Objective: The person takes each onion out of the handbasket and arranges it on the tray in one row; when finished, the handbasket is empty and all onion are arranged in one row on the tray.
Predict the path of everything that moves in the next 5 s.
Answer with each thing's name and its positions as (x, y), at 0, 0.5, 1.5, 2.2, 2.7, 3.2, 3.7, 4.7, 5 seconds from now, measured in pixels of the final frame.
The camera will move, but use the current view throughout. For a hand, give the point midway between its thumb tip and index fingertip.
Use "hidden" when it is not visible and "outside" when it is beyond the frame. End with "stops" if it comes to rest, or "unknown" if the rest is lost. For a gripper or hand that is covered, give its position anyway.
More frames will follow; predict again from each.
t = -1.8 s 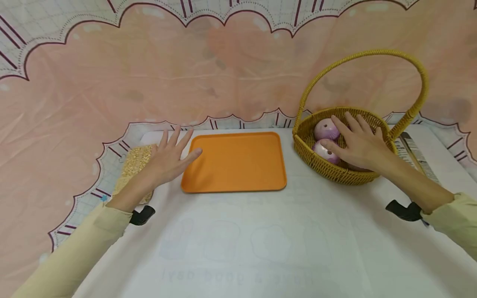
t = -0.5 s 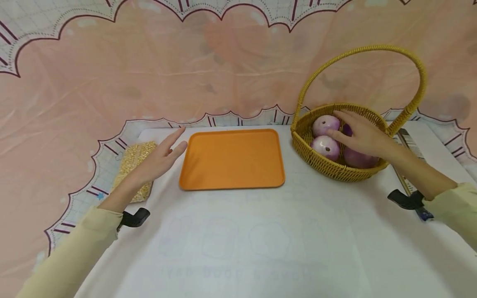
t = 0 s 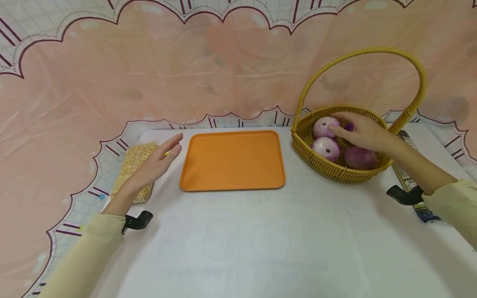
left hand: (178, 141) (178, 148) (181, 158) (183, 166) (185, 173) stops
right hand: (324, 122) (327, 117) (326, 93) (322, 104) (319, 110) (318, 114) (315, 115) (315, 123) (313, 124)

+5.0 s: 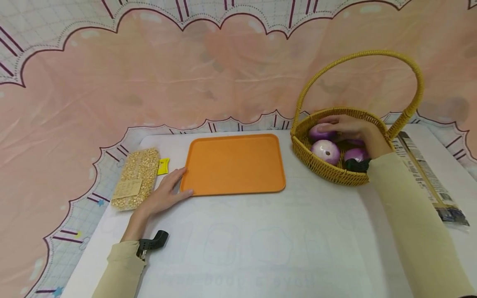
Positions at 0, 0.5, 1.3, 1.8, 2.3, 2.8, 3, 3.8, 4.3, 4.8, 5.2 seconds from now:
pale purple onion: (323, 132) (322, 132) (323, 132) (324, 129) (334, 111) (330, 107) (331, 105) (322, 121) (298, 130) (272, 132) (239, 135)
right hand: (312, 126) (311, 127) (312, 127) (315, 123) (325, 104) (325, 97) (327, 96) (313, 113) (289, 124) (260, 128) (227, 132)

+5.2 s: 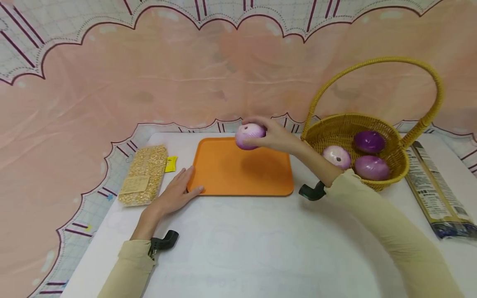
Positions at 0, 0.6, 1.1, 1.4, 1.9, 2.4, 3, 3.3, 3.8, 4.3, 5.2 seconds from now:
pale purple onion: (250, 137) (218, 135) (206, 138) stops
right hand: (238, 133) (205, 132) (195, 134) (194, 134) (195, 134) (212, 135) (250, 131) (262, 131) (300, 122) (314, 123) (339, 119)

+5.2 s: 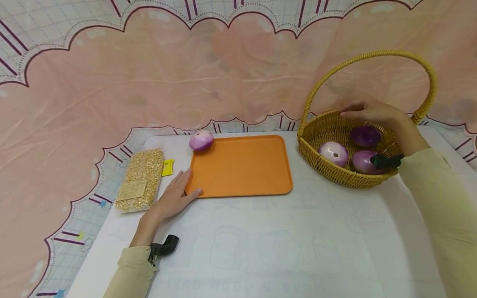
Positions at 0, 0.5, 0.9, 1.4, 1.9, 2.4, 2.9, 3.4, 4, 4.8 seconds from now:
dark purple onion: (365, 137) (365, 137) (365, 137) (365, 137) (362, 142) (353, 143) (354, 142) (352, 141) (350, 139) (351, 122)
right hand: (334, 115) (342, 120) (344, 122) (340, 127) (341, 133) (334, 134) (333, 139) (334, 140) (332, 139) (335, 114)

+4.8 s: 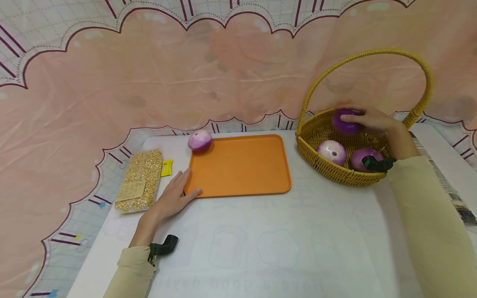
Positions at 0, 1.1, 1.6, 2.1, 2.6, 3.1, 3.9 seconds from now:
dark purple onion: (347, 121) (335, 112) (322, 124) (310, 131) (296, 135) (279, 138) (244, 130)
right hand: (332, 113) (317, 102) (304, 118) (290, 127) (275, 132) (260, 135) (231, 124)

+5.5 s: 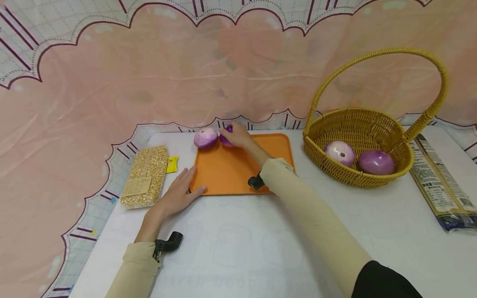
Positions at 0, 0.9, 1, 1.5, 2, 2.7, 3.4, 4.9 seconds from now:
right hand: (219, 128) (216, 132) (216, 132) (216, 132) (217, 130) (222, 117) (235, 108) (270, 118)

